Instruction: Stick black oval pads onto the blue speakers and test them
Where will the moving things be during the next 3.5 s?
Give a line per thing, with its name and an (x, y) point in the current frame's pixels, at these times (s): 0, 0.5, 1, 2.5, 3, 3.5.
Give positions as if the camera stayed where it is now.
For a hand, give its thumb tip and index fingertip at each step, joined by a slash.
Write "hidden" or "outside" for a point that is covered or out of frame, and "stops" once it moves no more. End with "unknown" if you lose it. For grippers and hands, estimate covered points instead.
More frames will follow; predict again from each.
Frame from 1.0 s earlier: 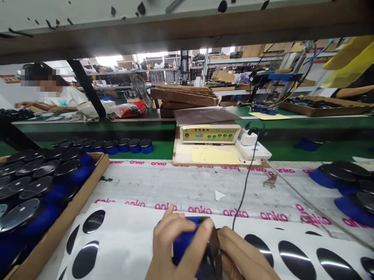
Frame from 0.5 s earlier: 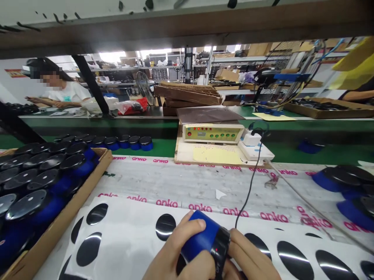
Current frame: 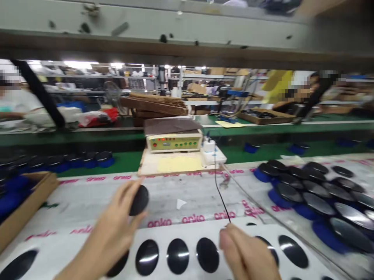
blue speaker with black top: (138, 200) (144, 184) stops
blue speaker with black top: hidden (266, 163) (176, 205) (188, 224) (165, 179) (162, 174)
black test cable with plug: (229, 222) (274, 171) (215, 200) hidden (265, 127) hidden
left hand: (145, 209)/(146, 181) (178, 199)/(184, 185) (177, 196)/(179, 184) (196, 251)/(215, 227) (172, 185)/(172, 167) (186, 174)/(186, 161)
right hand: (241, 219)/(246, 241) (252, 168)/(258, 163) (223, 198)/(224, 217) unknown

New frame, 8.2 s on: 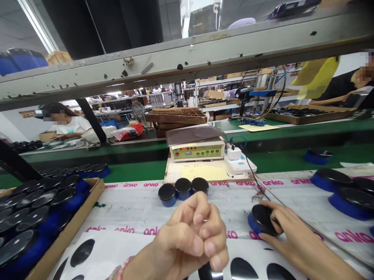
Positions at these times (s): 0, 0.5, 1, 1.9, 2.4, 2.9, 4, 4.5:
blue speaker with black top: (263, 222) (272, 217) (269, 217) (257, 231) (277, 253) (261, 240) (222, 191) (222, 191)
blue speaker with black top: hidden hidden hidden hidden hidden hidden (303, 247) (245, 230)
black test cable with plug: (275, 221) (308, 232) (371, 252) (284, 234) hidden hidden outside (335, 248)
left hand: (209, 261)/(192, 224) outside (288, 239)/(263, 198) (284, 272)/(292, 225) (283, 269)/(296, 264) (273, 261)/(281, 217) (268, 190)/(295, 209) (247, 212)/(242, 211)

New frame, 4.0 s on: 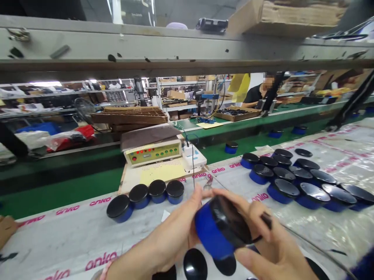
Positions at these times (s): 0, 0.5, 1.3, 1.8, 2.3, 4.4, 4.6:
blue speaker with black top: (222, 227) (181, 229) (196, 242) (193, 241) (215, 221) (189, 188) (189, 188)
black test cable with plug: (266, 221) (240, 219) (208, 217) (207, 217) (236, 228) hidden hidden
left hand: (199, 184)/(221, 194) (177, 213)/(181, 209) (189, 260)/(190, 261) (192, 253)/(194, 243) (220, 235)/(222, 202) (155, 223)/(152, 187) (175, 252)/(145, 201)

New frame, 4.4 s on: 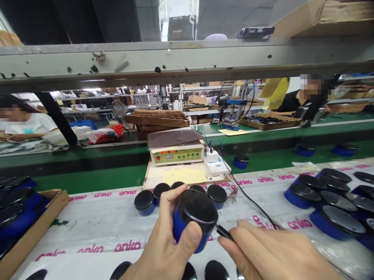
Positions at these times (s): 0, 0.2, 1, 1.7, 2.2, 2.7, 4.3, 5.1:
blue speaker with black top: (195, 219) (196, 222) (204, 234) (206, 229) (197, 234) (160, 221) (155, 222) (155, 222)
blue speaker with black top: hidden hidden hidden hidden hidden hidden (188, 239) (205, 250)
black test cable with plug: hidden hidden (232, 218) (223, 203) (231, 212) (266, 164) hidden (222, 222)
left hand: (195, 222)/(185, 187) (215, 256)/(188, 199) (223, 262)/(209, 241) (199, 233)/(208, 200) (219, 258)/(203, 196) (160, 229)/(162, 204) (203, 257)/(177, 209) (201, 261)/(207, 254)

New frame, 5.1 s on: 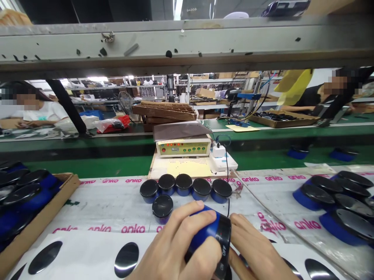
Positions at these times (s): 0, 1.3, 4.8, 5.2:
blue speaker with black top: (210, 240) (221, 242) hidden hidden
black test cable with plug: (228, 215) (231, 210) (199, 188) (214, 181)
left hand: (208, 250)/(214, 243) (212, 252)/(224, 212) unknown
right hand: (228, 237)/(223, 252) (226, 238)/(219, 210) (195, 197)/(195, 184) (208, 178)/(211, 174)

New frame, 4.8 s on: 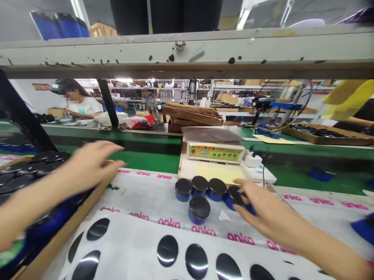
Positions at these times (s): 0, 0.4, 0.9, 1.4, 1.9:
blue speaker with black top: (199, 209) (199, 209) (204, 206) (210, 202) (210, 202)
blue speaker with black top: (321, 173) (321, 173) (332, 176) (301, 207) (259, 213)
black test cable with plug: (244, 198) (259, 192) (334, 169) (340, 176) (296, 217)
right hand: (241, 205)/(238, 192) (252, 188)/(254, 184) (319, 161)/(325, 160) (331, 185)/(324, 190) (326, 226)/(293, 223)

